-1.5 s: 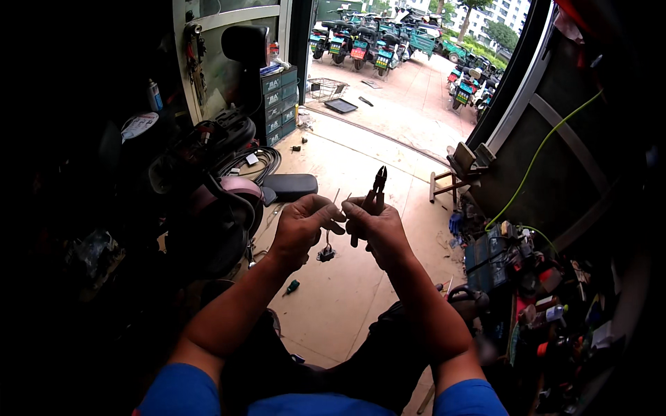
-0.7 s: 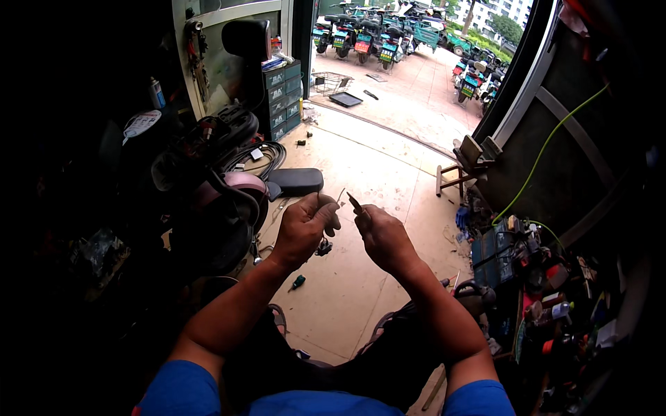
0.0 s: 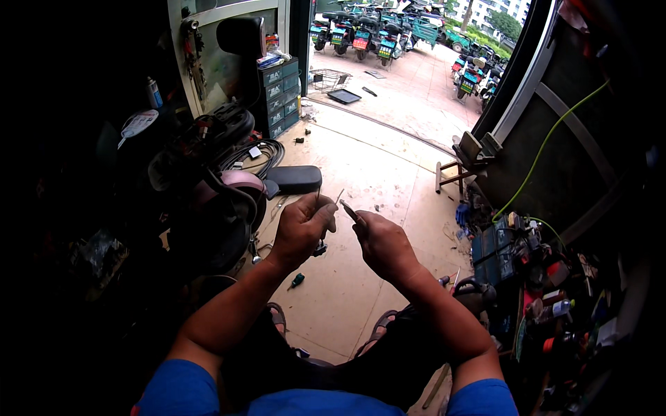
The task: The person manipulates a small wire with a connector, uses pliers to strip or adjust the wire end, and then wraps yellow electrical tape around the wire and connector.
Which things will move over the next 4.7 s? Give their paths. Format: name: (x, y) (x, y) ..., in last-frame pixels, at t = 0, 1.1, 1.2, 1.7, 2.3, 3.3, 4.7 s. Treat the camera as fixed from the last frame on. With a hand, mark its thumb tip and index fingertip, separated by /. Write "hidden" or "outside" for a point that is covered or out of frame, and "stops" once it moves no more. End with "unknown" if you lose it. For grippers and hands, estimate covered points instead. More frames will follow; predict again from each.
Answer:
left hand: (333, 207)/(335, 212) (337, 211)/(343, 212) (336, 212)/(342, 212) (350, 222)/(335, 222) (350, 222)/(327, 231) (334, 203)/(346, 212) (334, 219)/(342, 222)
right hand: (358, 224)/(362, 226) (355, 221)/(362, 223) (354, 221)/(363, 224) (353, 225)/(365, 225) (344, 226)/(350, 226) (353, 224)/(353, 224) (354, 224)/(358, 219)

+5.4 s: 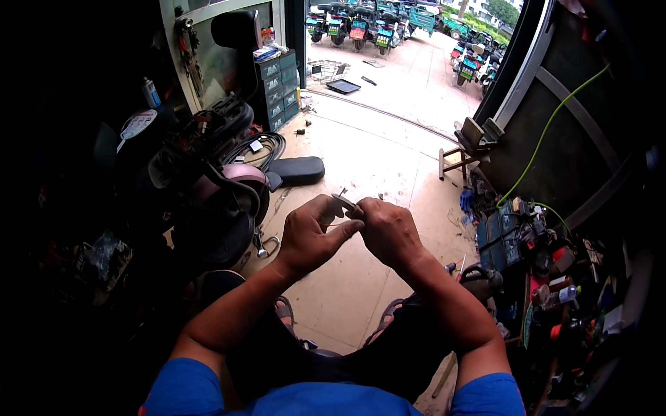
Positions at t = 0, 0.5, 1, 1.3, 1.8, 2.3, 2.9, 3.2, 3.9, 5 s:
red-handled cutting pliers: (352, 207) (340, 205) (378, 212) (362, 271) (379, 280) stops
black socket with red and black wires: hidden hidden (327, 245) (330, 240) (331, 214) (343, 229) (354, 228) (371, 246) (358, 226) (350, 220)
short wire lead with white connector: hidden hidden hidden (318, 257) (323, 247) (331, 252) (334, 258) (327, 254) (331, 257) (323, 270)
left hand: (360, 222)/(348, 212) (353, 210)/(331, 220) (342, 197)/(325, 206) (321, 211)/(324, 195) (318, 212)/(325, 189) (326, 220)/(337, 197) (335, 224)/(338, 195) (329, 217)/(329, 198) (337, 227)/(344, 224) (347, 243)/(348, 234)
right hand: (356, 214)/(366, 215) (344, 216)/(352, 219) (370, 212)/(367, 220) (354, 269)/(353, 275) (349, 195)/(341, 218) (345, 219)/(340, 217) (366, 218)/(364, 224) (376, 209)/(368, 214) (373, 213)/(367, 211) (358, 218)/(349, 224)

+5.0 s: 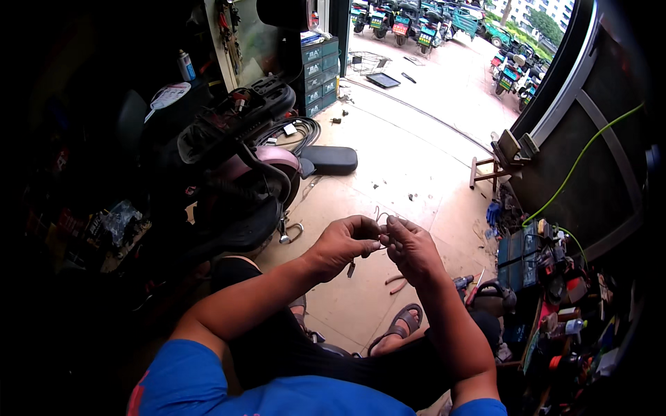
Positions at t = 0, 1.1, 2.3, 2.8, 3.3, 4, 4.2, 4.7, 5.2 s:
black socket with red and black wires: (383, 220) (398, 214) (346, 200) (385, 215) (422, 229) (407, 248) (399, 228) (344, 196) (354, 209)
short wire lead with white connector: (351, 269) (344, 267) (345, 248) (364, 267) (381, 241) (377, 232) (368, 227) (352, 235) (347, 243)
left hand: (380, 245)/(381, 235) (366, 226)/(373, 224) (344, 196)/(350, 198) (364, 215)/(376, 231) (375, 246)/(377, 248) (371, 233)/(371, 231) (364, 227)/(364, 227) (347, 219)/(350, 216) (352, 229)/(352, 226)
right hand: (393, 220)/(382, 225) (383, 229)/(373, 225) (380, 230)/(367, 232) (388, 236)/(387, 234) (433, 182)/(432, 187) (419, 250)/(418, 248) (401, 235)/(402, 240) (366, 229)/(361, 221) (358, 248)/(357, 247)

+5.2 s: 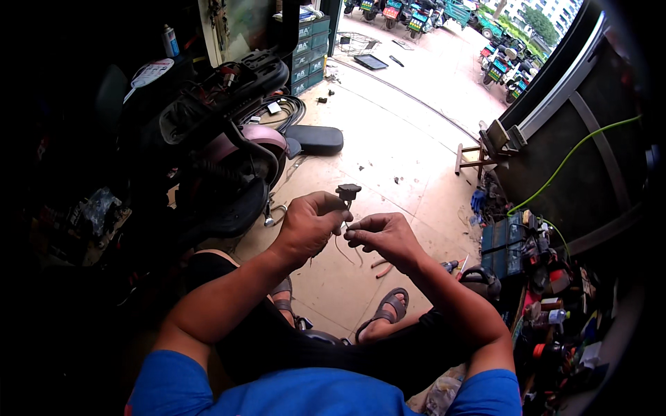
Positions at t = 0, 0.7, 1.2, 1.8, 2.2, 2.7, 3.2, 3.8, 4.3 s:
black socket with red and black wires: (348, 192) (341, 183) (367, 229) (369, 238) (374, 226) (371, 217) (368, 219) (365, 234) hidden
short wire lead with white connector: (341, 229) (343, 221) (353, 237) (361, 253) (372, 257) (370, 258) stops
left hand: (347, 213)/(346, 210) (342, 202)/(341, 201) (354, 216)/(354, 218) (364, 228)/(366, 231) (362, 223)/(369, 228) (368, 232)/(372, 226) (368, 230)/(370, 229) stops
right hand: (352, 233)/(350, 232) (389, 237)/(384, 247) (385, 232)/(378, 237) (381, 231)/(379, 231) (380, 237)/(381, 236) (378, 233)/(378, 231) (382, 236)/(384, 230) (383, 242)/(379, 234) (384, 245)/(379, 234)

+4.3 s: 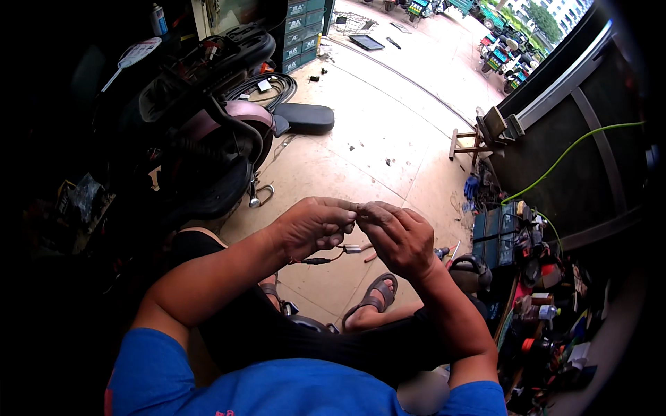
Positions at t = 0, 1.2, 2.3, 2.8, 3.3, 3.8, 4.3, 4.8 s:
black socket with red and black wires: hidden (355, 199) (361, 204) (360, 203) (358, 200) (363, 204) stops
right hand: (371, 231)/(366, 219) (371, 220)/(370, 202) (367, 224)/(366, 227) (369, 225)/(370, 216) (368, 224)/(371, 213) (372, 217)/(366, 221) (369, 220)/(367, 224) (371, 222)/(375, 214)

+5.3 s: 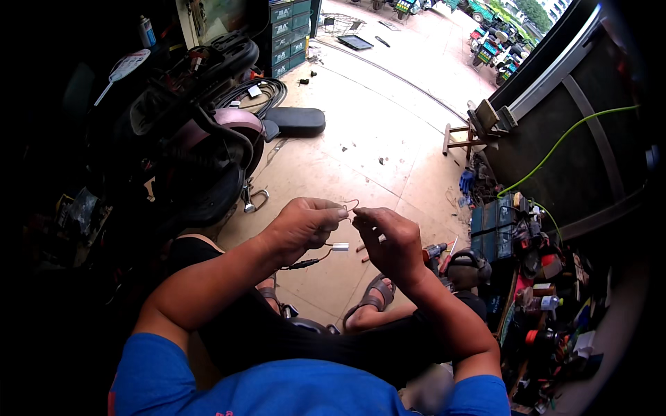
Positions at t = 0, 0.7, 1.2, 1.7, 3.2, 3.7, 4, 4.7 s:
black socket with red and black wires: (351, 205) (356, 223) (361, 262) hidden (349, 263) (340, 235) (344, 220) (385, 319)
short wire lead with white connector: (340, 248) (339, 251) (327, 248) (315, 258) (345, 169) (364, 177) (364, 178) (389, 263)
left hand: (343, 212)/(345, 221) (348, 217)/(351, 222) (342, 226)/(348, 218) (340, 223)/(346, 221) (331, 161)/(349, 160) (353, 182)/(362, 171) (359, 174)/(362, 161) (367, 271)/(375, 265)
right hand: (360, 222)/(361, 214) (360, 234)/(349, 206) (361, 221)/(353, 224) (357, 235)/(359, 232) (350, 349)/(344, 346) (396, 397)/(400, 371) (401, 414)/(400, 413) (362, 395)/(360, 399)

